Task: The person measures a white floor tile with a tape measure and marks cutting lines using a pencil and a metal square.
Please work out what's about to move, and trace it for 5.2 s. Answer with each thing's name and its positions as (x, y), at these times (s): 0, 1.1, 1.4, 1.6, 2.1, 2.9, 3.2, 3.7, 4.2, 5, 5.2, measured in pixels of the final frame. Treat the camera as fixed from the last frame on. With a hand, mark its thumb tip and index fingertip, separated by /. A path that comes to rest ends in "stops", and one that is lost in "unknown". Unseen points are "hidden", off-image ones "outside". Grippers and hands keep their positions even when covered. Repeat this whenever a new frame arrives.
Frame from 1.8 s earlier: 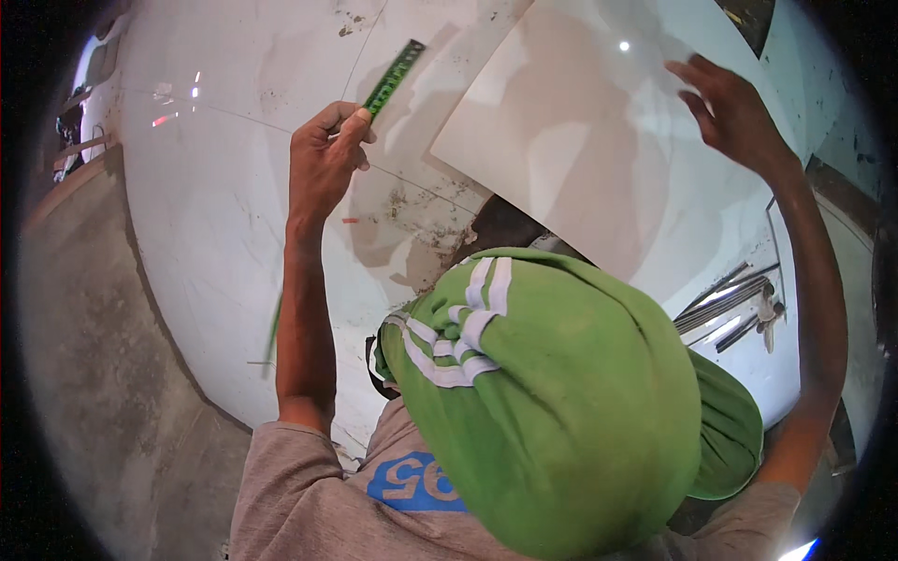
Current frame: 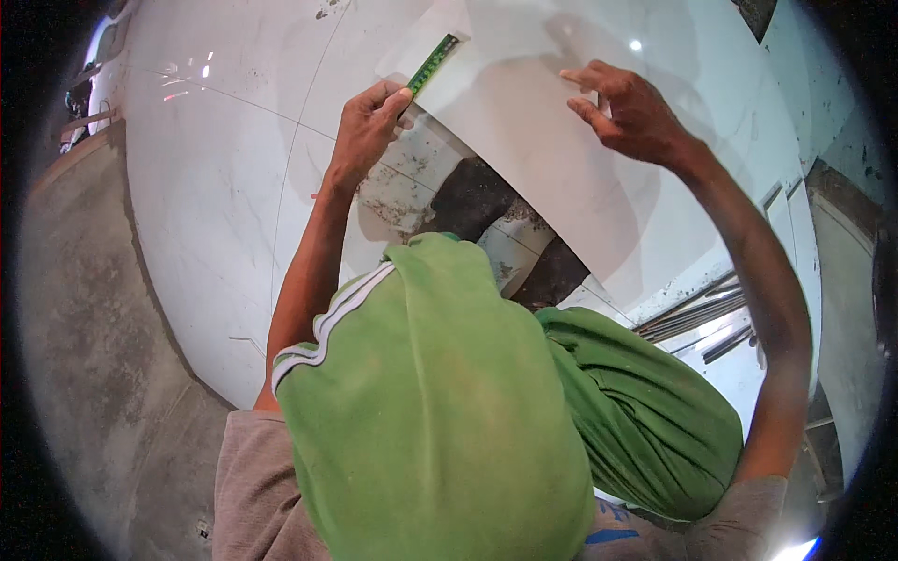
green measuring tape: (418, 81) (456, 124) (453, 124) (456, 123) (456, 121) (452, 123) (454, 124) (455, 122) (456, 122) (371, 129) (473, 150)
short pencil: (568, 74) (478, 75) (477, 75) (481, 74) hidden hidden hidden hidden hidden (612, 122) hidden
left hand: (404, 92)/(411, 104) (443, 135)/(449, 141) (442, 134)/(449, 141) (444, 134)/(449, 141) (443, 133)/(449, 140) (442, 133)/(446, 141) (441, 133)/(446, 142) (442, 134)/(447, 142) (443, 134)/(448, 141) (360, 143)/(369, 150) (451, 147)/(449, 159)
right hand: (573, 100)/(561, 72) (500, 87)/(484, 81) (499, 87)/(485, 82) (504, 86)/(492, 84) (513, 87)/(493, 83) (512, 94)/(503, 90) (512, 93)/(503, 90) (509, 85)/(500, 88) (509, 86)/(498, 86) (629, 140)/(621, 126) (631, 188)/(628, 170)

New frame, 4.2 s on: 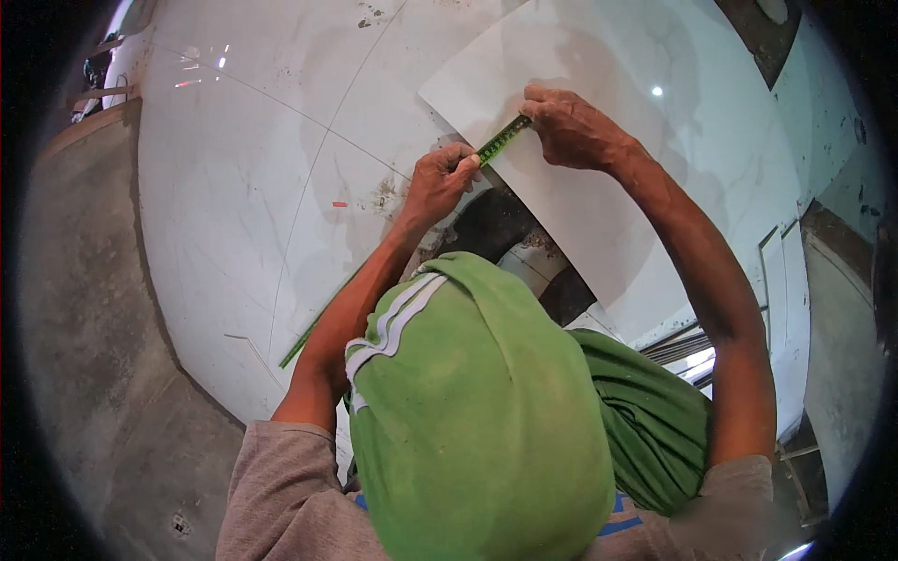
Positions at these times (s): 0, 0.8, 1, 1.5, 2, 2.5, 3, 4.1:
green measuring tape: (491, 149) (414, 144) (510, 178) (535, 21) (607, 5) (828, 312) (648, 243) (640, 259)
left hand: (477, 158)/(480, 165) (403, 156)/(410, 165) (492, 173)/(487, 184) (765, 56)/(745, 55) (267, 285)/(290, 259) unknown
right hand: (544, 121)/(535, 119) (647, 182)/(641, 169) (646, 226)/(644, 209) (585, 233)/(569, 93) (730, 137)/(620, 50) (859, 264)/(833, 242) (679, 334)/(676, 341) (666, 311)/(661, 310)

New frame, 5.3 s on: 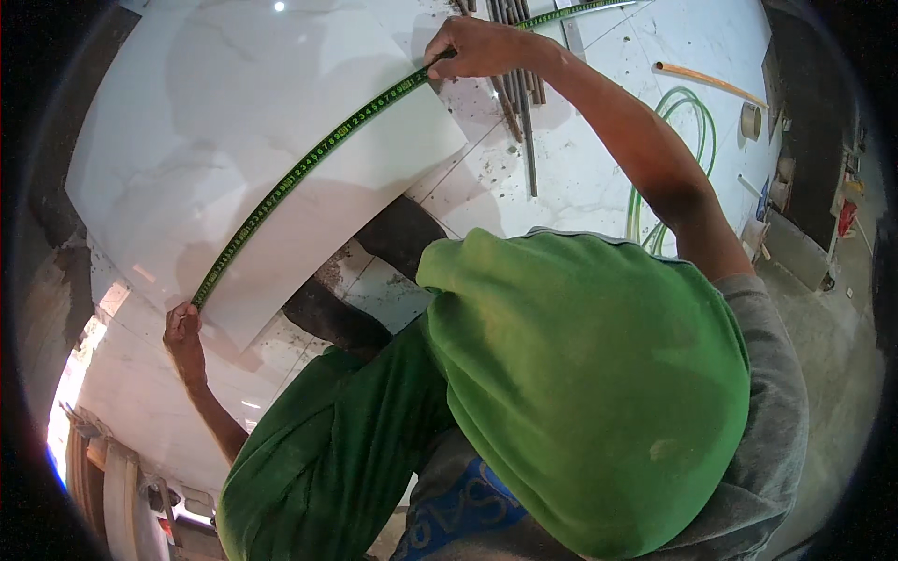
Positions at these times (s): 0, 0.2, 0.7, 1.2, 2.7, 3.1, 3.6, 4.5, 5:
green measuring tape: (351, 125) (349, 122) (347, 130) (310, 180) (354, 135) (344, 139) (350, 138) (358, 138) (335, 158)
left hand: (190, 306)/(191, 303) (189, 306)/(190, 300) (195, 316)/(198, 313) (213, 307)/(212, 300) (203, 314)/(201, 312) (200, 317)/(200, 313) (202, 317)/(201, 314) (203, 317)/(203, 311) (208, 307)/(205, 298)
right hand: (432, 71)/(434, 67) (428, 73)/(427, 67) (428, 73)/(426, 62) (463, 61)/(467, 64) (439, 84)/(429, 79) (438, 88)/(426, 83) (439, 86)/(428, 79) (445, 87)/(453, 85) (468, 73)/(477, 71)

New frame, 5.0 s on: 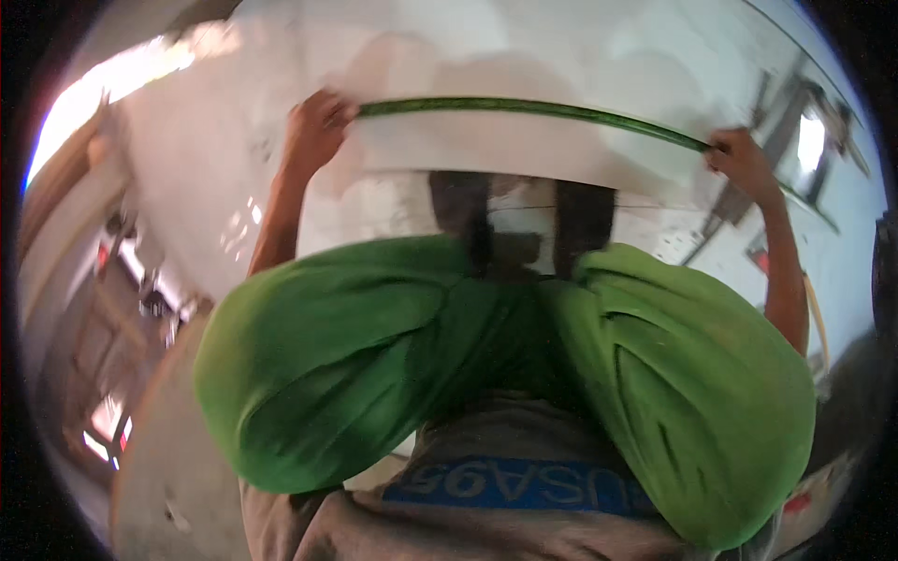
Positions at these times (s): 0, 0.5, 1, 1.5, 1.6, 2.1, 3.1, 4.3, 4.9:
green measuring tape: (582, 114) (556, 116) (559, 117) (553, 114) (562, 121) (552, 111) (611, 14) (606, 24) (614, 35)
left hand: (343, 117)/(347, 108) (341, 129)/(346, 119) (343, 132)/(347, 123) (341, 131)/(346, 125) (340, 129)/(345, 123) (331, 121)/(336, 110) (382, 132)/(391, 149) (353, 136)/(354, 158) (296, 58)/(301, 79)
right hand: (706, 152)/(710, 156) (704, 149)/(710, 160) (704, 148)/(709, 156) (704, 149)/(709, 158) (705, 148)/(708, 157) (702, 146)/(706, 153) (682, 113)/(674, 123) (686, 131)/(679, 139) (685, 129)/(682, 144)

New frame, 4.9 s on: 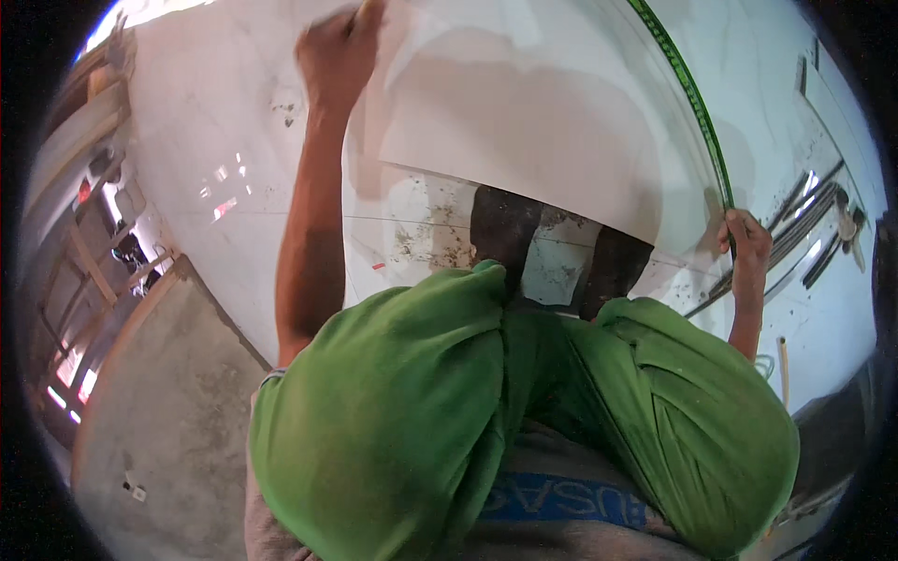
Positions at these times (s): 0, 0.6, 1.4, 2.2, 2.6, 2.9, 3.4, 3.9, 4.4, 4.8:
green measuring tape: (696, 101) (638, 105) (660, 95) (643, 77) (640, 54) (642, 64) (650, 33) (665, 18) (650, 6) (646, 1)
left hand: (376, 9)/(370, 35) (481, 215)/(460, 251) (458, 117)/(426, 152) (441, 149)/(421, 181) (477, 236)/(459, 257) (400, 222)/(403, 254) (392, 218)/(402, 248) (390, 218)/(398, 249) stops
right hand: (731, 210)/(722, 220) (687, 186)/(680, 191) (701, 194)/(692, 196) (701, 195)/(692, 198) (738, 182)/(733, 190) (775, 147)/(779, 165) (755, 111)/(763, 139) (754, 93)/(756, 124) (754, 93)/(754, 121) (745, 83)/(750, 112)

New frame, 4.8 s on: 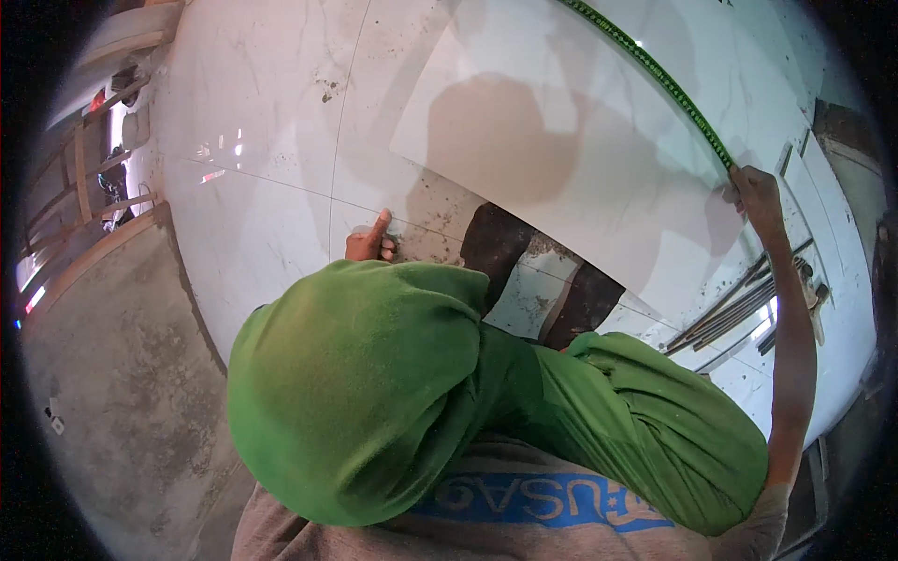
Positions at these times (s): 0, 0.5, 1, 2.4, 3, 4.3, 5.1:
green measuring tape: (671, 87) (669, 100) (668, 103) (673, 114) (672, 109) (728, 143) (752, 309)
large white floor tile: (592, 115) (592, 115) (592, 115) (592, 115) (592, 115) (592, 115) (654, 114)
left hand: (390, 213)/(387, 243) (394, 212)/(387, 243) (394, 212)/(391, 240) (456, 166)/(463, 127) (467, 257)/(454, 276) (455, 201)/(448, 211) (416, 95)/(413, 116)
right hand: (735, 168)/(735, 193) (734, 168)/(738, 172) (728, 169)/(735, 171) (727, 175)/(736, 173) (727, 173)/(735, 173) (742, 225)/(746, 220) (698, 272)/(700, 271)

